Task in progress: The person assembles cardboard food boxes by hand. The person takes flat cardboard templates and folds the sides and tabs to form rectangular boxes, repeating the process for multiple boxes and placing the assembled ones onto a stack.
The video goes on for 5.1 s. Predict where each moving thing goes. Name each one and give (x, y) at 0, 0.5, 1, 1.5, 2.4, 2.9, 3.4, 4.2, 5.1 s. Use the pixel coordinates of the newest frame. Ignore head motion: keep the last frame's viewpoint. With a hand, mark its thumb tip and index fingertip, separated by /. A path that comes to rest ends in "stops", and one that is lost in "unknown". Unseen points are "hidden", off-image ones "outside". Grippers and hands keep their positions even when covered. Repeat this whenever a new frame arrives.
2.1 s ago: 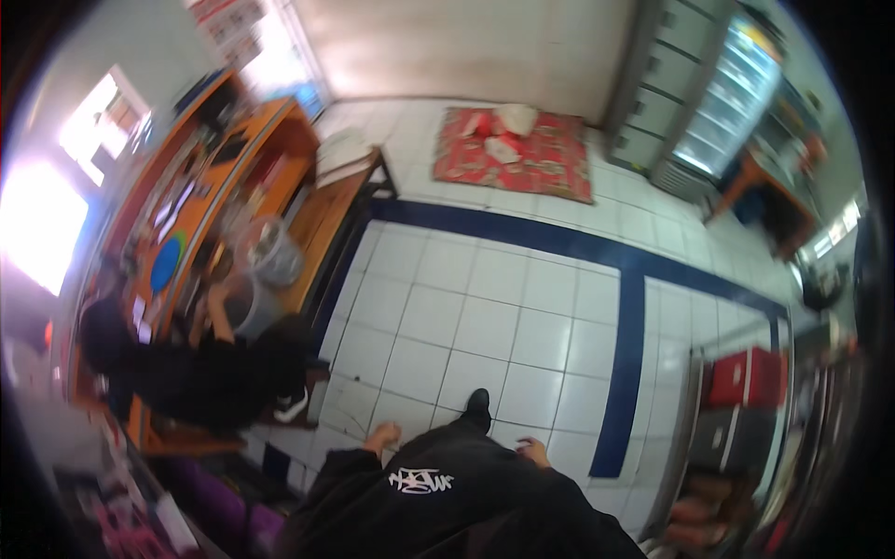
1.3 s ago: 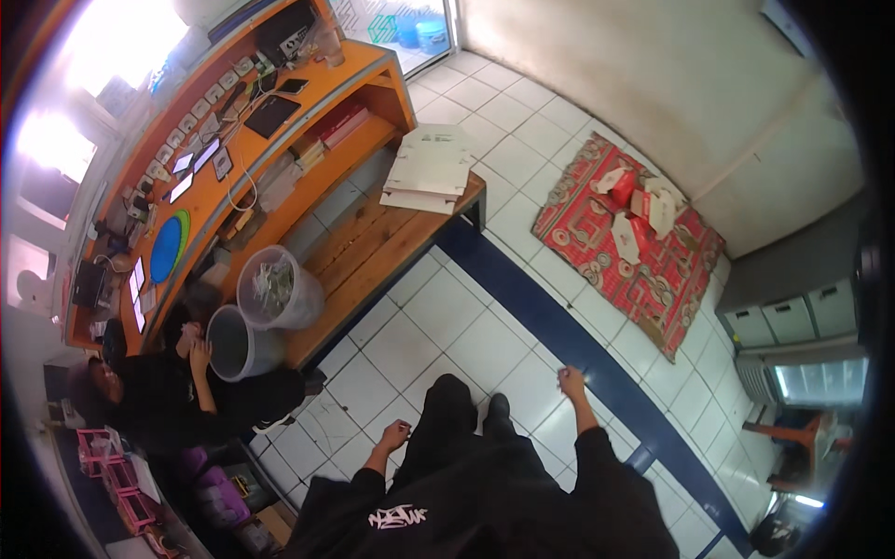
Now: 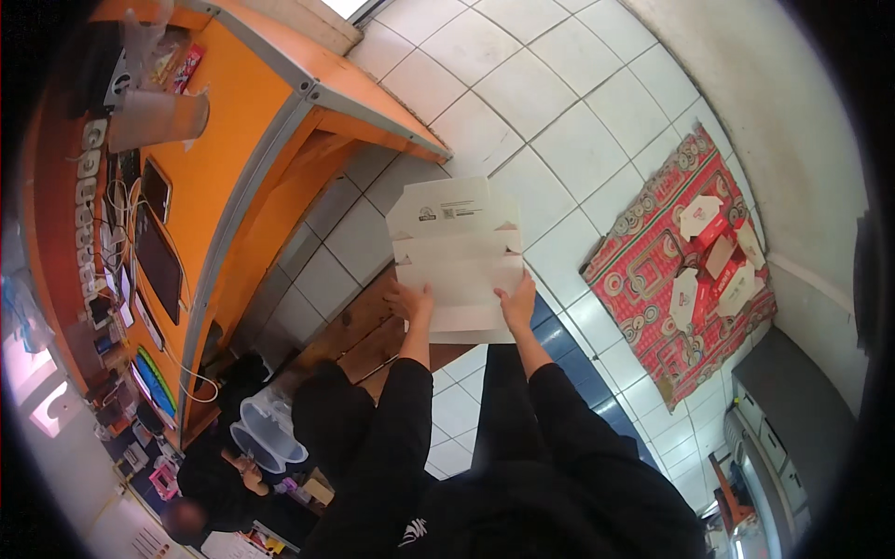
stack of flat cardboard templates: (456, 260) (479, 286) stops
red and white cardboard box: hidden (452, 251) (450, 255) (341, 334) (357, 327) (362, 320) (379, 362) (377, 370) (397, 352)
left hand: (425, 287)/(393, 282) (492, 294)/(485, 285) (472, 290)/(476, 286) (333, 351)/(355, 335) (357, 333)/(376, 334) (367, 341)/(380, 343) (361, 392)/(373, 383) (367, 397)/(383, 379) (384, 377)/(390, 371)
right hand: (499, 291)/(527, 268) (499, 295)/(513, 284) (442, 340)/(461, 316) (366, 380)/(355, 382) (363, 381)/(361, 376) (367, 373)/(364, 368) (387, 382)/(387, 363) (378, 395)/(375, 375) (448, 364)/(475, 364)

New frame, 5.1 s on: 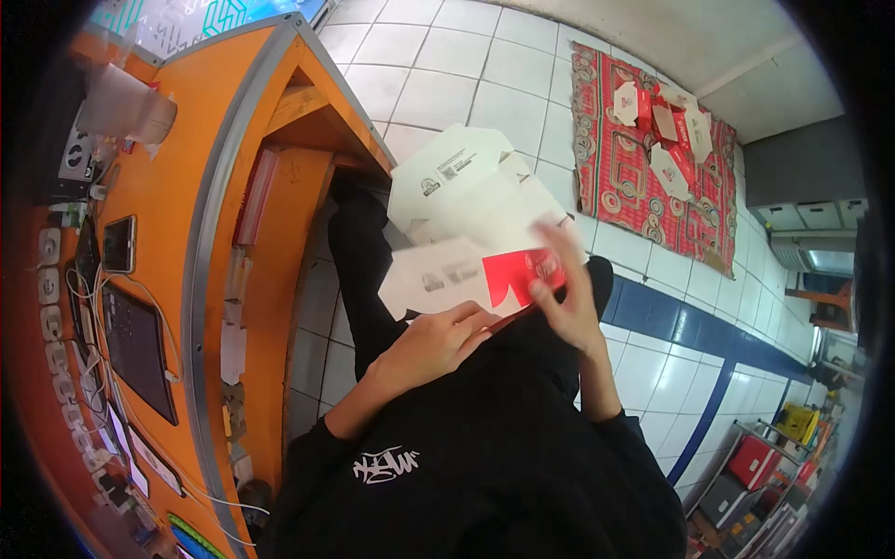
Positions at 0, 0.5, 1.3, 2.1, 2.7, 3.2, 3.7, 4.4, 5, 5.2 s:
red and white cardboard box: (482, 284) (480, 360) (492, 344) (426, 225) (422, 247) (421, 231) (465, 262) (630, 163) stops
red and white cardboard box: hidden hidden hidden hidden hidden hidden hidden (480, 218) (474, 217) (429, 227)
left hand: (487, 335)/(489, 320) (480, 358)/(492, 369) (491, 346)/(498, 336) (417, 227)/(415, 211) (450, 280)/(423, 235) (493, 296)/(490, 280) (422, 223)/(394, 187) (448, 251)/(436, 223) (478, 250)/(477, 231) (458, 239)/(452, 225)
right hand: (548, 256)/(576, 220) (507, 324)/(520, 317) (515, 318)/(519, 303) (454, 303)/(458, 278) (482, 309)/(471, 280) (482, 299)/(496, 236) (515, 308)/(526, 247) (523, 237)/(563, 200) (544, 231)/(539, 222) (482, 325)/(479, 288)

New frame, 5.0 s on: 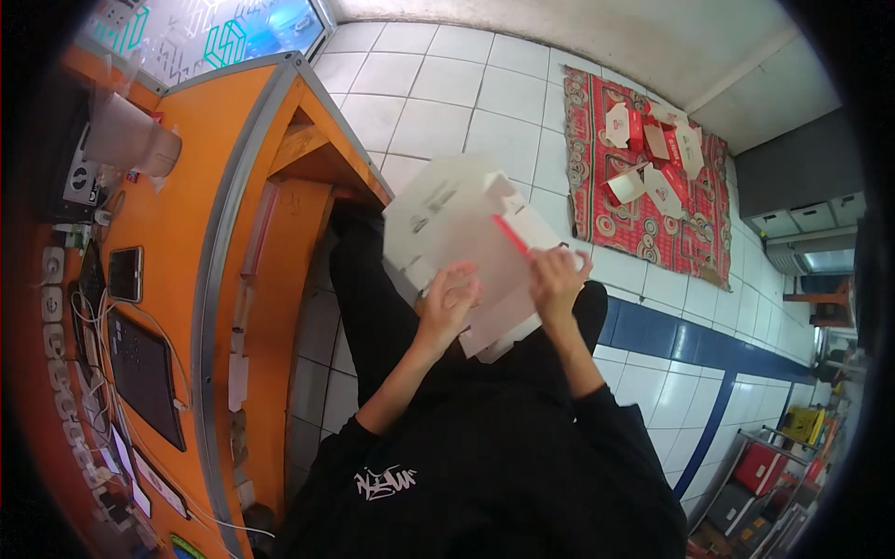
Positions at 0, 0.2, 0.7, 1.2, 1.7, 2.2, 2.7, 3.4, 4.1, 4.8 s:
red and white cardboard box: (468, 252) (426, 266) (404, 286) (422, 305) (460, 357) (463, 390) (457, 321) (455, 372) (465, 384) (385, 297)
left hand: (473, 284)/(472, 266) (454, 274)/(448, 260) (395, 285)/(415, 267) (428, 312)/(450, 295) (469, 414)/(479, 390) (484, 435)/(482, 426) (417, 354)/(457, 295) (470, 378)/(475, 368) (470, 364)/(474, 336) (415, 312)/(394, 267)
right hand: (538, 262)/(533, 254) (479, 358)/(474, 324) (464, 363)/(446, 334) (466, 347)/(461, 318) (492, 356)/(479, 320) (492, 402)/(475, 385) (486, 352)/(502, 299) (510, 376)/(517, 362) (479, 387)/(459, 356) (459, 339)/(451, 318)

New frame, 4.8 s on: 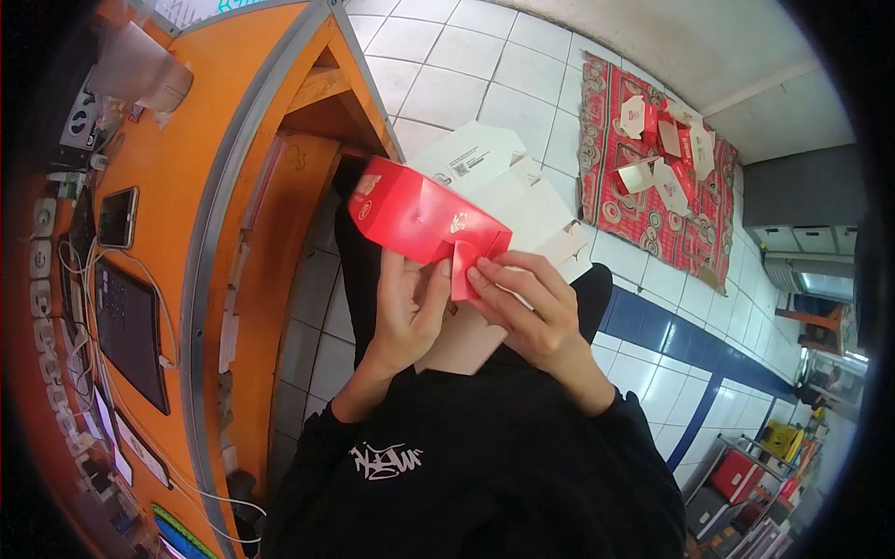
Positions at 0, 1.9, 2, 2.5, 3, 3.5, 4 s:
red and white cardboard box: (434, 235) (698, 132) stops
red and white cardboard box: hidden (483, 221) (485, 220) (431, 219) (436, 234) (442, 246) (488, 323)
left hand: (442, 265)/(425, 215) (420, 232)/(408, 200) (421, 237)/(410, 208) (448, 230)/(446, 214) (425, 244)/(433, 220) (476, 287)/(471, 265) (491, 385)/(500, 360)
right hand: (484, 299)/(484, 274) (534, 228)/(572, 200) (541, 227)/(570, 198) (496, 323)/(500, 286) (482, 324)/(472, 282) (476, 313)/(494, 263) (494, 329)/(489, 301)

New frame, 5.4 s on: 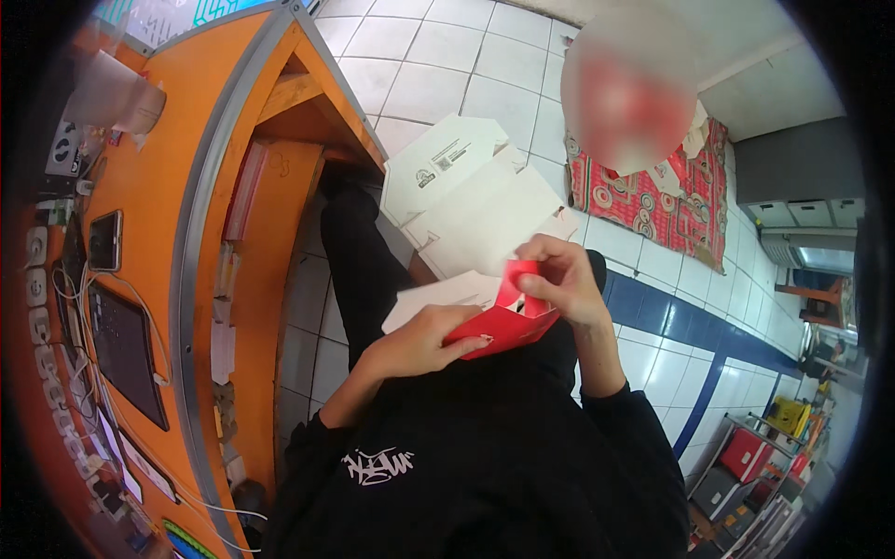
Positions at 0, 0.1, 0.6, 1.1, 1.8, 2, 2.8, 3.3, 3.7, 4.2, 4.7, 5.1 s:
red and white cardboard box: (482, 319) (474, 342) (482, 360) (430, 232) (405, 248) (408, 249) (458, 240) (668, 110) stops
red and white cardboard box: hidden hidden hidden hidden hidden hidden hidden (511, 210) (486, 200) (447, 226) (409, 192) (428, 220)
left hand: (481, 334)/(487, 313) (477, 343)/(488, 334) (488, 355)/(502, 353) (436, 239)/(435, 217) (439, 265)/(428, 234) (457, 285)/(437, 241) (395, 205)/(364, 175) (446, 220)/(435, 186) (446, 246)/(439, 219) (416, 212)/(415, 198) (417, 230)/(421, 210) (415, 230)/(438, 214)
right hand: (514, 293)/(512, 276) (537, 321)/(540, 301) (503, 345)/(491, 329) (450, 308)/(449, 279) (475, 300)/(470, 276) (461, 280)/(492, 212) (495, 291)/(500, 236) (597, 195)/(621, 183) (539, 206)/(551, 191) (531, 336)/(518, 260) (464, 346)/(467, 294) (472, 322)/(461, 274)

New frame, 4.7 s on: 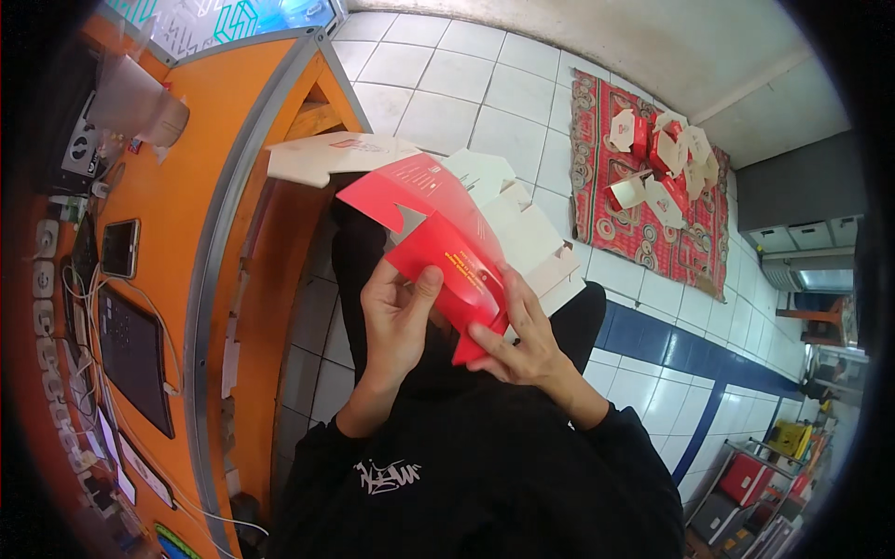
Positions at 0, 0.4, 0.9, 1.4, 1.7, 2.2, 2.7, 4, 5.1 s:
red and white cardboard box: (427, 238) (443, 263) (446, 270) (444, 278) (492, 335) (496, 366) (483, 339) (480, 382) (444, 272)
left hand: (428, 265)/(432, 247) (426, 266)/(447, 250) (431, 289)/(444, 268) (462, 308)/(448, 271) (490, 393)/(499, 366) (500, 410)/(512, 391) (478, 373)/(484, 346) (490, 386)/(504, 391) (445, 276)/(441, 256)
right hand: (467, 375)/(472, 327) (475, 352)/(467, 307) (474, 340)/(462, 305) (465, 335)/(482, 287) (503, 325)/(495, 304) (507, 377)/(504, 351) (490, 408)/(487, 355) (544, 405)/(554, 387) (460, 338)/(475, 308)

